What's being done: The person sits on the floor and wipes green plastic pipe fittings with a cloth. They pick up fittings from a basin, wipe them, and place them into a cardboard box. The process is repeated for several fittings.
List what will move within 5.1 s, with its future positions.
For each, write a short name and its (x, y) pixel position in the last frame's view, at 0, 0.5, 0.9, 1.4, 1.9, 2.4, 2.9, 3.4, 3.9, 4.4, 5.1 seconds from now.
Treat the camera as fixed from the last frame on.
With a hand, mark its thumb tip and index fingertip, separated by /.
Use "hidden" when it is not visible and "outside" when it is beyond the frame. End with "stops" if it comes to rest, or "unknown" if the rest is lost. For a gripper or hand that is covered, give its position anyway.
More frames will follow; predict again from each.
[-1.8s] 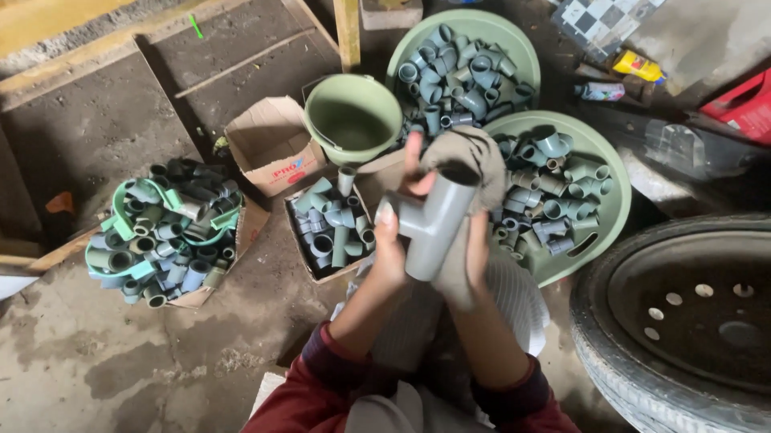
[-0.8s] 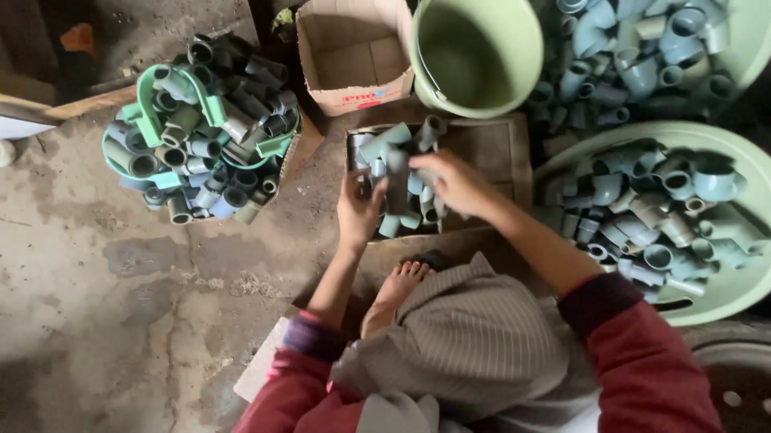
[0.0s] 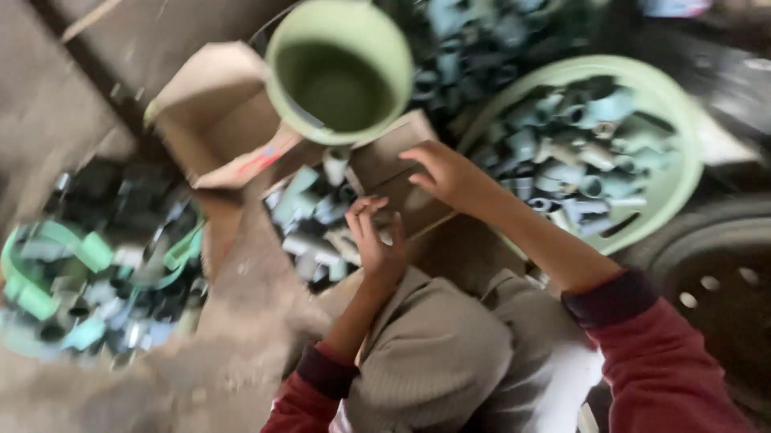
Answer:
grey-beige wiping cloth: (345, 244) (345, 244) (345, 244) (345, 244) (368, 238) (553, 315) outside outside outside outside outside
blue-green elbow pipe fitting: hidden (524, 140) (530, 140) (502, 172) (333, 260) (412, 299) outside outside outside outside outside
left hand: (396, 215)/(385, 200) (505, 150)/(506, 134) (500, 151)/(509, 130) (496, 201)/(482, 168) (346, 267)/(324, 246) (377, 343)/(363, 225) outside outside outside/(515, 416) outside outside/(490, 391)
right hand: (410, 175)/(400, 153) (522, 156)/(541, 137) (524, 151)/(552, 134) (492, 192)/(525, 153) (383, 236)/(387, 228) (615, 305)/(591, 246) outside outside outside outside outside

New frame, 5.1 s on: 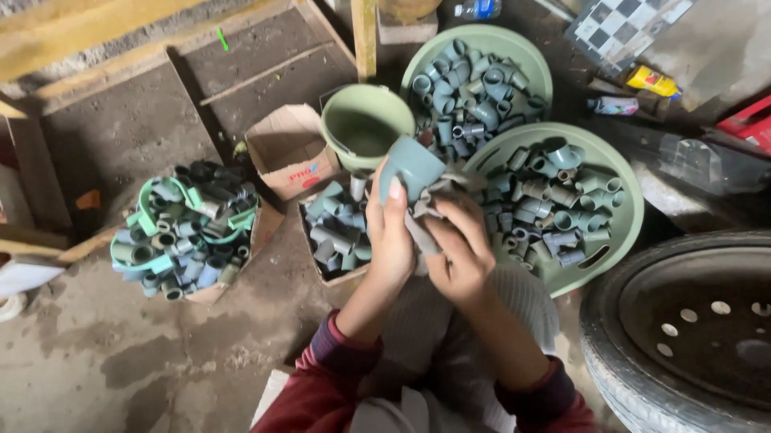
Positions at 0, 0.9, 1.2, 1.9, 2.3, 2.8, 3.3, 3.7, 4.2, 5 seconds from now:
grey-beige wiping cloth: (436, 210) (441, 225) (443, 228) (450, 187) (438, 237) (454, 197) (494, 182) (453, 174) (458, 183) (434, 165)
blue-green elbow pipe fitting: (411, 172) (409, 210) (419, 210) (390, 161) (411, 162) (432, 148) (384, 166) (405, 174) (398, 170) (420, 200)
left hand: (399, 182)/(397, 145) (360, 178)/(414, 169) (367, 174)/(429, 177) (363, 187)/(371, 132) (386, 202)/(369, 133) (427, 197)/(373, 145) (344, 169)/(365, 138) (376, 166)/(397, 155) (378, 171)/(352, 130) (369, 186)/(406, 182)
right hand: (425, 230)/(420, 214) (450, 204)/(437, 217) (452, 190)/(431, 196) (416, 207)/(419, 183) (438, 196)/(430, 205) (465, 181)/(434, 192) (504, 198)/(517, 160) (462, 189)/(453, 168) (469, 206)/(461, 196) (446, 145)/(432, 171)

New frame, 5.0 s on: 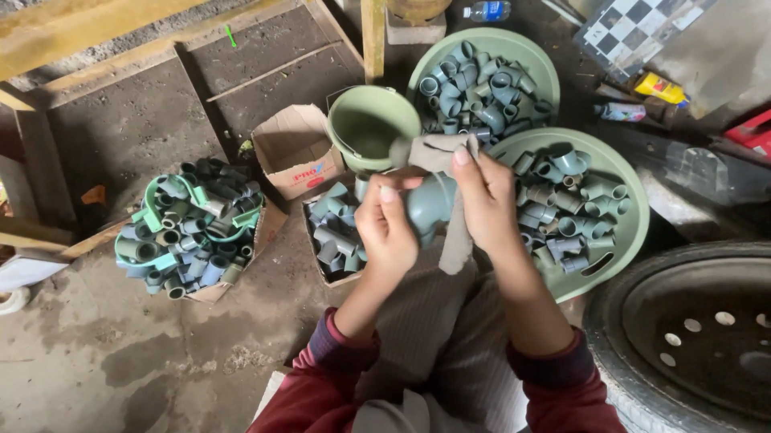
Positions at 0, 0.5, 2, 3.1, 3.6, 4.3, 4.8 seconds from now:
grey-beige wiping cloth: (446, 168) (448, 231) (474, 206) (450, 211) (440, 207) (453, 222) (500, 196)
blue-green elbow pipe fitting: (430, 203) (427, 208) (432, 228) (417, 216) (408, 223) (413, 210) (432, 221)
left hand: (379, 188)/(416, 185) (376, 194)/(403, 152) (413, 207)/(422, 170) (389, 193)/(404, 170) (366, 200)/(396, 168) (381, 209)/(398, 161) (400, 212)/(409, 165)
right hand: (457, 149)/(442, 175) (464, 217)/(458, 197) (479, 200)/(467, 189) (445, 207)/(437, 194) (438, 219)/(423, 210) (446, 222)/(439, 209) (491, 192)/(498, 176)

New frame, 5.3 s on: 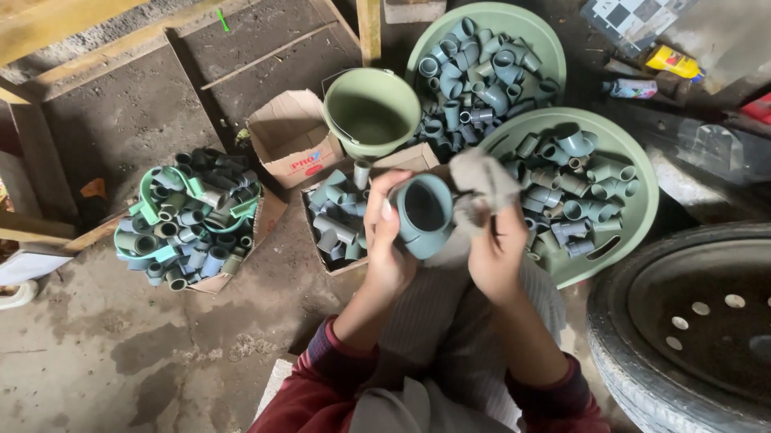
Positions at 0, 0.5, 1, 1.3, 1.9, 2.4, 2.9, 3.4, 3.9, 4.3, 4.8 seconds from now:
grey-beige wiping cloth: (481, 188) (445, 231) (470, 199) (453, 214) (468, 198) (462, 202) (473, 237) (480, 196) (472, 182) (457, 212) (401, 151)
blue-green elbow pipe fitting: (423, 215) (414, 191) (416, 186) (407, 186) (408, 185) (398, 200) (420, 174) (411, 196) (425, 207) (422, 217) (363, 154)
left hand: (386, 210)/(408, 174) (375, 178)/(390, 158) (376, 180)/(397, 144) (363, 203)/(391, 135) (407, 202)/(375, 148) (418, 201)/(383, 158) (394, 198)/(400, 165) (364, 208)/(382, 153) (380, 212)/(411, 157) (380, 202)/(433, 166) (357, 157)/(348, 137)
right hand: (475, 205)/(481, 174) (419, 241)/(440, 226) (472, 210)/(467, 184) (427, 225)/(448, 195) (464, 196)/(463, 183) (462, 222)/(455, 211) (451, 212)/(463, 210) (452, 215)/(463, 187) (468, 193)/(465, 168) (467, 220)/(461, 199) (378, 183)/(392, 127)

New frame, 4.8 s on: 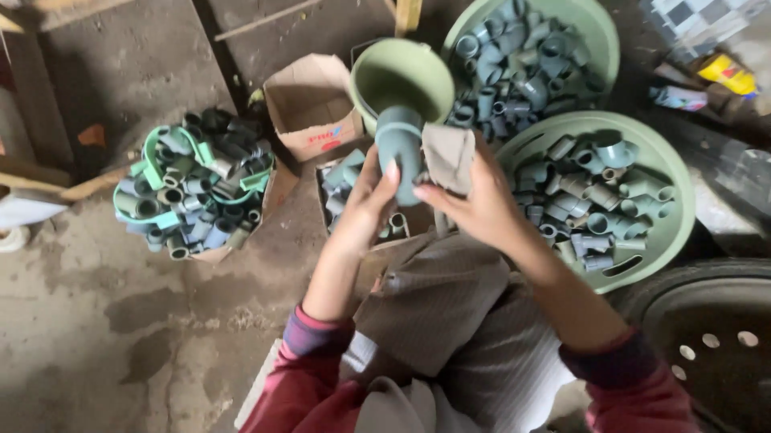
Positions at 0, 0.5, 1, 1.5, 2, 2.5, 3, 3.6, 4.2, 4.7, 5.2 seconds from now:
grey-beige wiping cloth: (448, 159) (376, 183) (373, 187) (388, 198) (388, 198) (388, 198) (391, 202) (607, 191) (560, 258) (559, 265) (560, 271)
blue-green elbow pipe fitting: (401, 153) (352, 184) (354, 196) (356, 204) stops
grey threaded straight pipe coupling: hidden hidden hidden hidden (574, 204) (470, 159) (376, 189) (548, 183) (546, 240) (534, 251) (526, 266)
left hand: (399, 161)/(387, 131) (365, 193)/(345, 189) (365, 214)/(350, 187) (473, 190)/(480, 172) (558, 203)/(581, 182) (477, 175)/(471, 149) (384, 192)/(376, 188) (540, 168)/(555, 127) (528, 204)/(530, 179) (513, 230)/(531, 215) (517, 248)/(544, 245)
right hand: (415, 188)/(440, 128) (377, 199)/(379, 181) (376, 204)/(374, 183) (543, 161)/(543, 154) (570, 211)/(589, 196) (488, 174)/(496, 151) (400, 209)/(405, 198) (597, 214)/(619, 200) (544, 241)/(556, 243) (549, 250)/(551, 249) (551, 250)/(545, 241)

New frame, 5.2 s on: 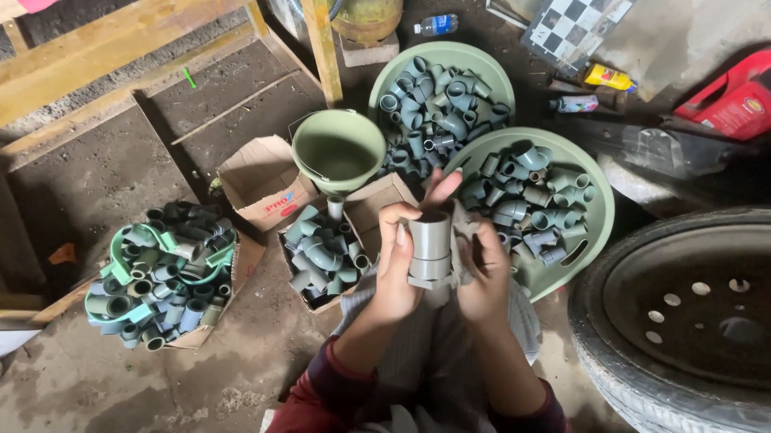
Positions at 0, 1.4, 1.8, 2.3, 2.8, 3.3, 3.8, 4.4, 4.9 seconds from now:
grey-beige wiping cloth: (460, 247) (438, 244) (431, 250) (433, 252) (459, 243) (479, 244) (451, 260) (477, 250) (485, 275)
grey threaded straight pipe coupling: (430, 249) (420, 239) (420, 232) (418, 230) (434, 243) (402, 217) (420, 225) (431, 274) (420, 263)
left hand: (401, 230)/(422, 222) (399, 222)/(418, 223) (387, 210)/(435, 201) (397, 219)/(404, 178) (415, 239)/(443, 204) (371, 203)/(403, 185) (419, 232)/(388, 232) (455, 311)/(452, 256) (386, 277)/(423, 225)
right hand: (457, 234)/(452, 229) (447, 237)/(451, 231) (422, 252)/(444, 244) (432, 250)/(442, 238) (464, 239)/(461, 217) (480, 263)/(506, 251) (453, 258)/(479, 237) (498, 236)/(501, 220) (447, 268)/(471, 239)

